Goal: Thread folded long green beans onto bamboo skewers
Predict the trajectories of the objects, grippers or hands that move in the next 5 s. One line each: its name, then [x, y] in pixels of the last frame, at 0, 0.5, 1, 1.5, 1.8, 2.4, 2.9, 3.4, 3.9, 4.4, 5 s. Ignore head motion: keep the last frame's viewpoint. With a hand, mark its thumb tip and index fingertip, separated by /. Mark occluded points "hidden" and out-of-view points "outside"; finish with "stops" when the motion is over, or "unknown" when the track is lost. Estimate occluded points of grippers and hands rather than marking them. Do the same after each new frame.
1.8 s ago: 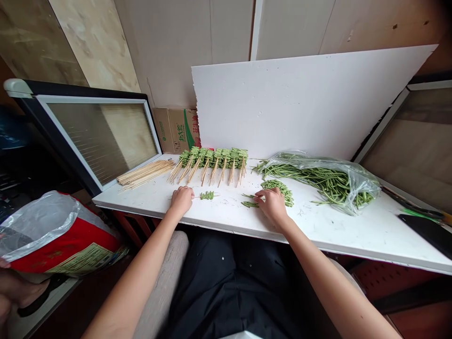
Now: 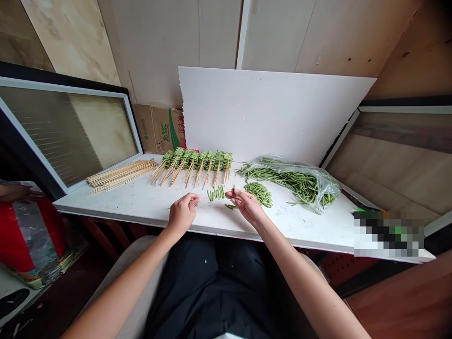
green bean piece: [234, 190] [234, 191] [230, 193] [229, 195] [224, 191] [222, 193] [225, 192] [225, 192] [225, 193] [224, 194] hidden
green bean piece: hidden hidden hidden hidden hidden [238, 197] [236, 191] [234, 190] [232, 192] [230, 195] [226, 194]
right hand: [235, 190]/[231, 192] [235, 190]/[232, 192] [232, 192]/[230, 196] [229, 194]/[227, 199] [231, 189]/[226, 193] [240, 195]/[238, 199] [237, 191]/[235, 194] [236, 190]/[231, 191] [234, 190]/[230, 193] [232, 192]/[228, 195] [228, 193]/[226, 199]

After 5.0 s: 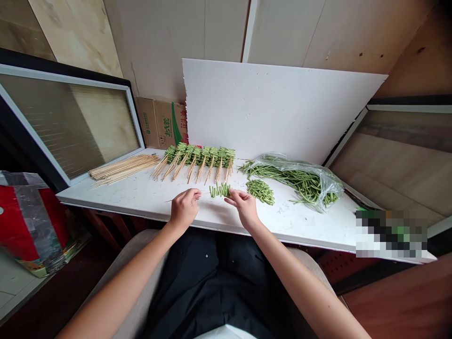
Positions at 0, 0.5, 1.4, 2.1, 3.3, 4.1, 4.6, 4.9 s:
bamboo skewer threaded with green beans: [215, 191] [210, 188] [206, 188] [203, 185] [211, 189] [217, 193] stops
green bean piece: [229, 190] [222, 187] [216, 185] [213, 183] [222, 188] [229, 190] stops
left hand: [190, 199]/[200, 196] [190, 197]/[197, 195] [188, 196]/[193, 194] [186, 194]/[190, 193] [193, 197]/[197, 196] [198, 198]/[202, 198] stops
right hand: [231, 190]/[229, 195] [243, 182]/[238, 186] [212, 202]/[208, 204] [237, 191]/[235, 193] [235, 194]/[235, 195] [239, 190]/[236, 190] [237, 190]/[236, 193] [237, 191]/[235, 194]

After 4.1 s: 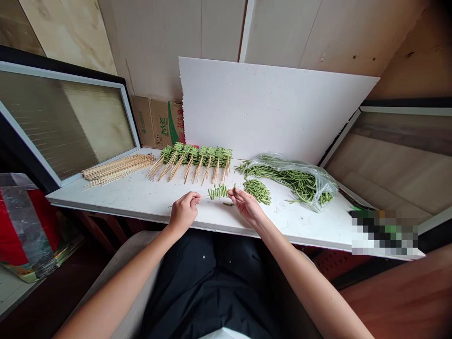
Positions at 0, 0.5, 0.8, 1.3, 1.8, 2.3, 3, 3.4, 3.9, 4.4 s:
green bean piece: [234, 189] [233, 191] [231, 192] [228, 192] [222, 187] [225, 189] [227, 191] [227, 192] [228, 193] hidden
right hand: [236, 190]/[233, 190] [234, 191]/[233, 193] [234, 191]/[232, 194] [230, 193]/[228, 197] [227, 202]/[227, 202] [234, 191]/[232, 195] [238, 190]/[233, 191] [237, 191]/[233, 192] [234, 191]/[232, 192] [232, 193]/[230, 195]

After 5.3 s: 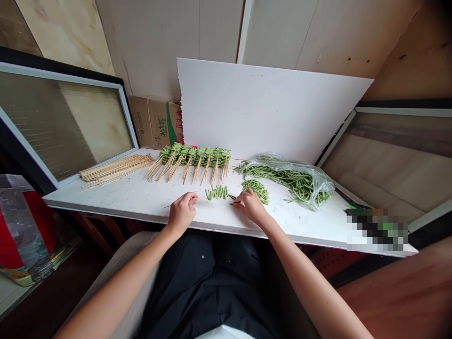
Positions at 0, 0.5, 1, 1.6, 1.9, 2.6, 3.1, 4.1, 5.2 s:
bamboo skewer threaded with green beans: [213, 193] [215, 193] [216, 193] [216, 195] [215, 198] [217, 196] [217, 199] [222, 197] [226, 209]
green bean piece: [233, 198] [236, 190] [235, 190] [232, 194] [230, 197] [232, 195] [230, 198] [237, 197] [243, 215]
left hand: [190, 200]/[197, 199] [192, 199]/[198, 199] [193, 200]/[199, 200] [190, 202]/[198, 201] [190, 204]/[199, 203] [193, 201]/[200, 201] [190, 203]/[200, 202] [191, 199]/[198, 201] [196, 202]/[206, 206]
right hand: [234, 203]/[234, 205] [239, 190]/[237, 194] [239, 190]/[235, 192] [234, 192]/[232, 196] [231, 195]/[230, 199] [235, 193]/[232, 192] [232, 195]/[232, 200] [237, 193]/[236, 192] [225, 207]/[226, 204]

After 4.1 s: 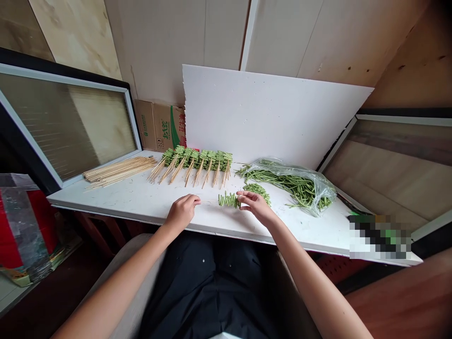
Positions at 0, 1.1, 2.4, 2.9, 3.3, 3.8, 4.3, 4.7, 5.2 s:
bamboo skewer threaded with green beans: [223, 201] [227, 212] [172, 164] [170, 160] [168, 157] stops
green bean piece: [239, 201] [245, 219] hidden hidden hidden hidden hidden hidden hidden
left hand: [193, 202]/[200, 204] [198, 205]/[208, 209] [165, 182]/[171, 181] unknown
right hand: [239, 197]/[237, 196] [227, 210]/[228, 208] [238, 193]/[233, 189] [238, 195]/[236, 194] [239, 196]/[237, 196] [238, 197]/[235, 197] [237, 198]/[235, 198] [238, 196]/[238, 188] [236, 196]/[236, 190]

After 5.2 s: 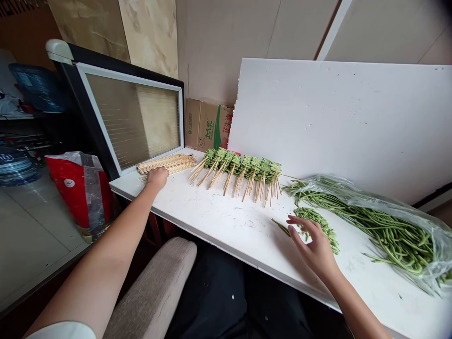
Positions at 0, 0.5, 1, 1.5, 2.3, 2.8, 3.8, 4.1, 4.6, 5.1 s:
bare bamboo skewer: hidden [165, 167] [177, 157] [228, 211] [241, 223] [241, 223] [230, 209] [235, 197] [259, 226] [263, 232]
green bean length: [281, 227] [281, 227] [279, 228] [287, 225] [282, 237] [291, 238] [302, 223] [308, 221] [315, 216] [315, 214]
left hand: [166, 177]/[167, 178] [168, 176]/[168, 176] [172, 166]/[173, 164] [219, 208]/[220, 212] [279, 237]/[279, 238] [281, 241]/[276, 243] [216, 208]/[218, 212] [221, 209]/[228, 210] [245, 221]/[246, 221] [249, 224]/[249, 225]
right hand: [290, 227]/[288, 218] [302, 226]/[298, 221] [285, 230]/[286, 232] [293, 228]/[287, 225] [286, 239]/[283, 239] [291, 236]/[288, 236] [303, 226]/[296, 219] [312, 225]/[306, 219] [320, 222]/[311, 219] [319, 223]/[306, 219]

